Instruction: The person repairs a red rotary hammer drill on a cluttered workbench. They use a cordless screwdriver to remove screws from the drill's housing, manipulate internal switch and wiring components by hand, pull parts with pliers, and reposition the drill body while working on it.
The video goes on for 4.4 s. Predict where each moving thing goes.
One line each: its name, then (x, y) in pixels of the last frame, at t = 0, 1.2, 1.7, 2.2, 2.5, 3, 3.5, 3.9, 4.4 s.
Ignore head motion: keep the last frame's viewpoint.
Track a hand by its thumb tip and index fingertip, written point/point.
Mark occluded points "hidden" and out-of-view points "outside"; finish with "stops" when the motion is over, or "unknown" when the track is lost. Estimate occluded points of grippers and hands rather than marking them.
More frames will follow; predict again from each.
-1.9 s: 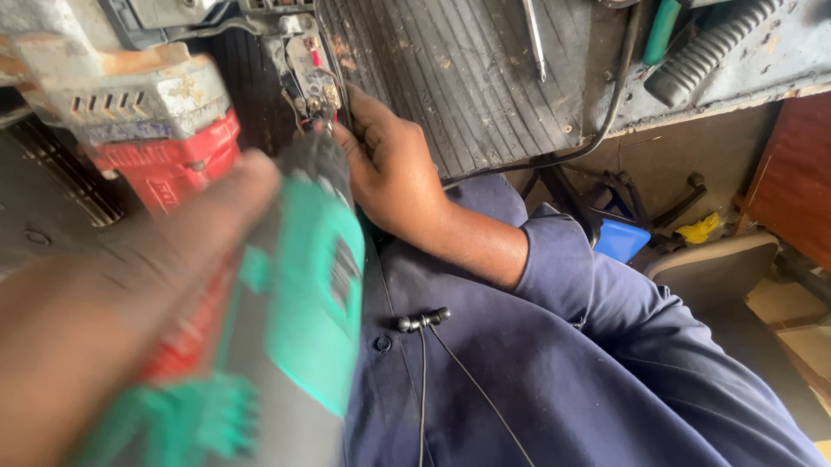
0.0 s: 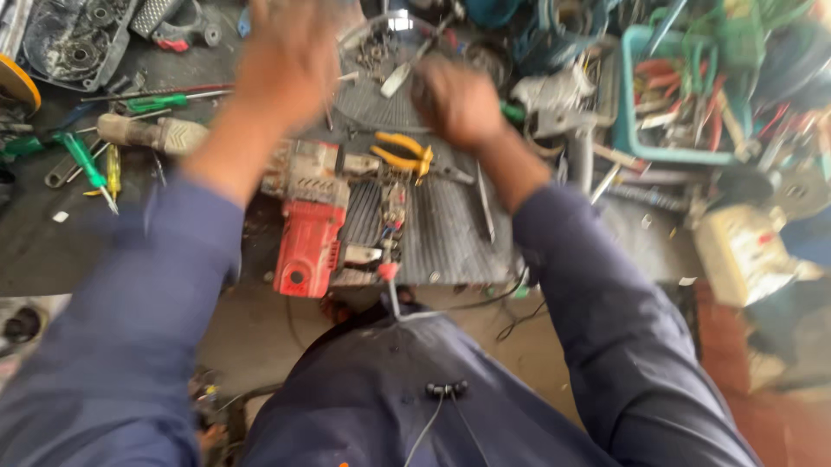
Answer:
red rotary hammer drill: (312, 192) (310, 192) (311, 194) (312, 189) (309, 183) (321, 209) stops
left hand: (335, 33)/(340, 13) (394, 266)/(375, 232) (386, 321)/(377, 297) (374, 313)/(375, 298) (353, 265)/(346, 246) (336, 157)/(331, 144) (354, 125)/(354, 132) (375, 59)/(365, 52) (369, 26)/(369, 26)
right hand: (397, 84)/(400, 51) (409, 238)/(389, 232) (400, 226)/(380, 235) (409, 235)/(386, 234) (405, 234)/(384, 232) (376, 133)/(373, 112) (408, 87)/(413, 78) (393, 64)/(385, 55) (393, 66)/(392, 58)

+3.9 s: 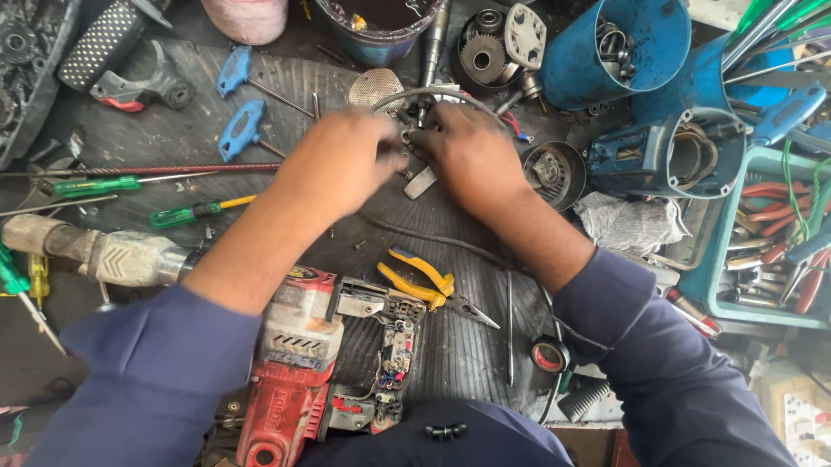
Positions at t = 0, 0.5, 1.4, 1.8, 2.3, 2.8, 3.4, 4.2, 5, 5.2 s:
small metal screw: hidden hidden (289, 254) (386, 448) (386, 462) (375, 382) (365, 384) hidden hidden hidden
left hand: (403, 163)/(390, 148) (401, 110)/(402, 107) (275, 257)/(294, 242) outside/(382, 447) outside/(386, 445) (351, 432)/(364, 421) (354, 427)/(362, 402) (347, 431)/(356, 406) (320, 445)/(329, 428) (317, 452)/(323, 429)
right hand: (427, 154)/(418, 139) (426, 160)/(427, 149) (431, 146)/(428, 138) (408, 448)/(397, 429) outside/(393, 465) (379, 384)/(375, 373) (369, 385)/(365, 374) (364, 431)/(356, 383) (364, 412)/(358, 396) (367, 379)/(362, 364)

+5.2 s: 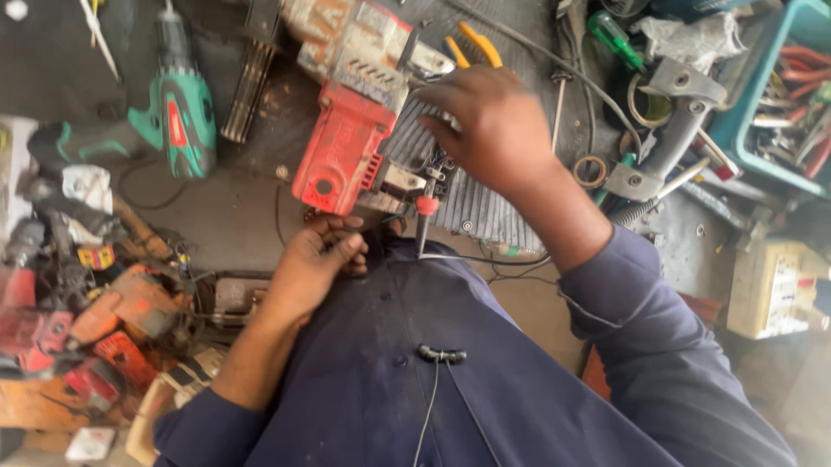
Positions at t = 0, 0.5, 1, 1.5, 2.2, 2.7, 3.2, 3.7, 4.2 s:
red rotary hammer drill: (364, 78) (364, 78) (364, 78) (364, 78) (364, 78) (364, 78) (364, 78) (364, 78) (415, 193)
left hand: (356, 238)/(359, 227) (348, 252)/(356, 251) (340, 257)/(345, 255) (360, 250)/(363, 241) (392, 216)/(393, 209) (397, 205)/(400, 199) (392, 201)/(394, 197) (393, 204)/(397, 202) (385, 182)/(371, 182)
right hand: (435, 122)/(435, 99) (419, 205)/(428, 166) (429, 212)/(419, 176) (475, 186)/(486, 174) (415, 157)/(422, 153) (410, 149)/(417, 149) (407, 192)/(419, 161) (408, 188)/(420, 159) (421, 172)/(416, 162)

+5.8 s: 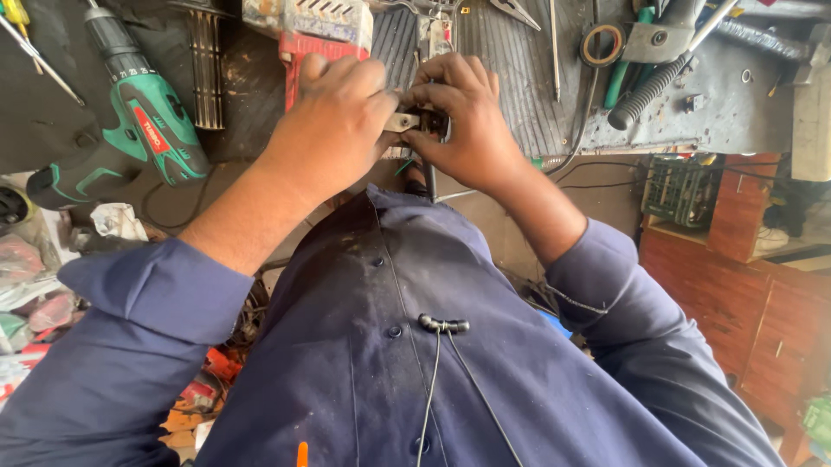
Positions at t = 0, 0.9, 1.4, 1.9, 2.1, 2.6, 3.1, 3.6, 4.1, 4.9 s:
red rotary hammer drill: (325, 26) (327, 12) outside (297, 8) (295, 8) (297, 10) (298, 10) (298, 12) (302, 22) (297, 12)
yellow-handled pliers: (512, 10) (488, 68) (469, 114) (434, 123) (427, 118) (424, 122) (413, 120) (397, 116) (398, 131) (426, 129)
left hand: (390, 136)/(392, 112) (390, 139)/(402, 98) (373, 109)/(409, 70) (378, 151)/(385, 103) (380, 136)/(383, 104) (382, 138)/(386, 108) (384, 142)/(384, 110) (384, 135)/(381, 112) (384, 125)/(382, 120) (390, 149)/(391, 113)

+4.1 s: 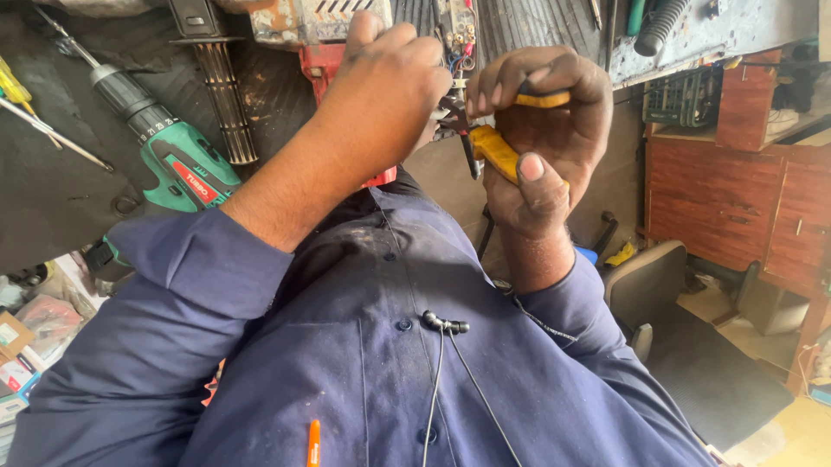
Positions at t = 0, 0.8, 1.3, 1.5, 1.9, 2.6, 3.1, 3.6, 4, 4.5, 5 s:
red rotary hammer drill: (325, 22) (322, 14) outside outside outside (323, 7) (325, 3) (329, 2) (325, 17) (360, 151) (367, 8)
yellow-handled pliers: (493, 130) (527, 121) (520, 98) (525, 95) (516, 99) (497, 115) (512, 98) (624, 108) (616, 170) (586, 227) (608, 164)
left hand: (425, 110)/(423, 106) (438, 134)/(435, 98) (431, 127)/(425, 104) (432, 126)/(427, 104) (428, 129)/(420, 111) (426, 125)/(424, 103) (427, 129)/(422, 102) (435, 140)/(437, 90) (416, 127)/(403, 93) (407, 137)/(390, 101) (430, 135)/(438, 96)
right hand: (525, 168)/(545, 79) (568, 161)/(639, 85) (567, 141)/(555, 74) (567, 142)/(554, 81) (552, 143)/(535, 95) (545, 146)/(546, 129) (556, 118)/(564, 104) (702, 155)/(733, 101) (665, 207)/(689, 173) (621, 258)/(642, 237) (644, 230)/(680, 164)

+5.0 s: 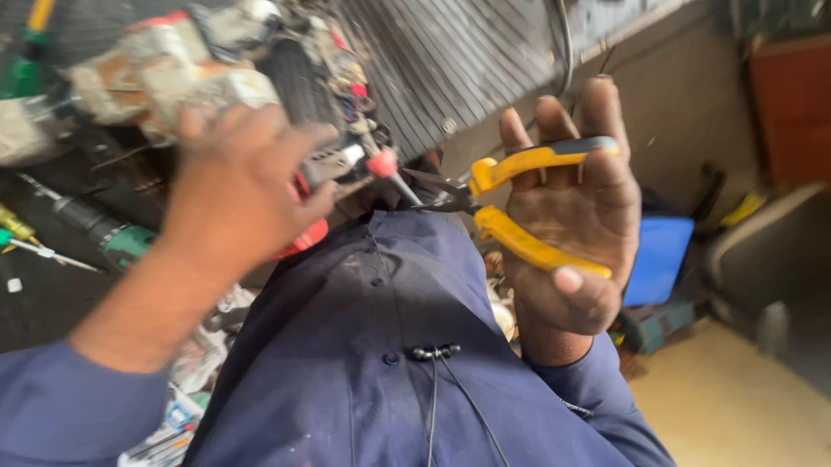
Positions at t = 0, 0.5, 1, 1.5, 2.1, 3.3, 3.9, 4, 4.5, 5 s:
red rotary hammer drill: (201, 91) (149, 85) (178, 76) (185, 71) (183, 69) (188, 73) (161, 77) (161, 91) stops
yellow-handled pliers: (496, 196) (388, 107) (417, 79) (428, 77) (431, 81) (434, 88) (421, 83) (416, 88) (486, 98) (518, 168)
left hand: (332, 187)/(325, 145) (324, 182)/(313, 155) (343, 184)/(319, 133) (344, 177)/(326, 128) (326, 170)/(325, 128) (337, 174)/(332, 138) (320, 170)/(296, 138) (268, 150)/(268, 141) (268, 173)/(275, 159) (301, 140)/(295, 119)
right hand: (564, 274)/(591, 179) (492, 130)/(469, 6) (524, 63)/outside (523, 43)/outside (512, 48)/outside (507, 28)/(505, 32) (500, 44)/outside (495, 55)/outside (560, 90)/outside (588, 178)/outside

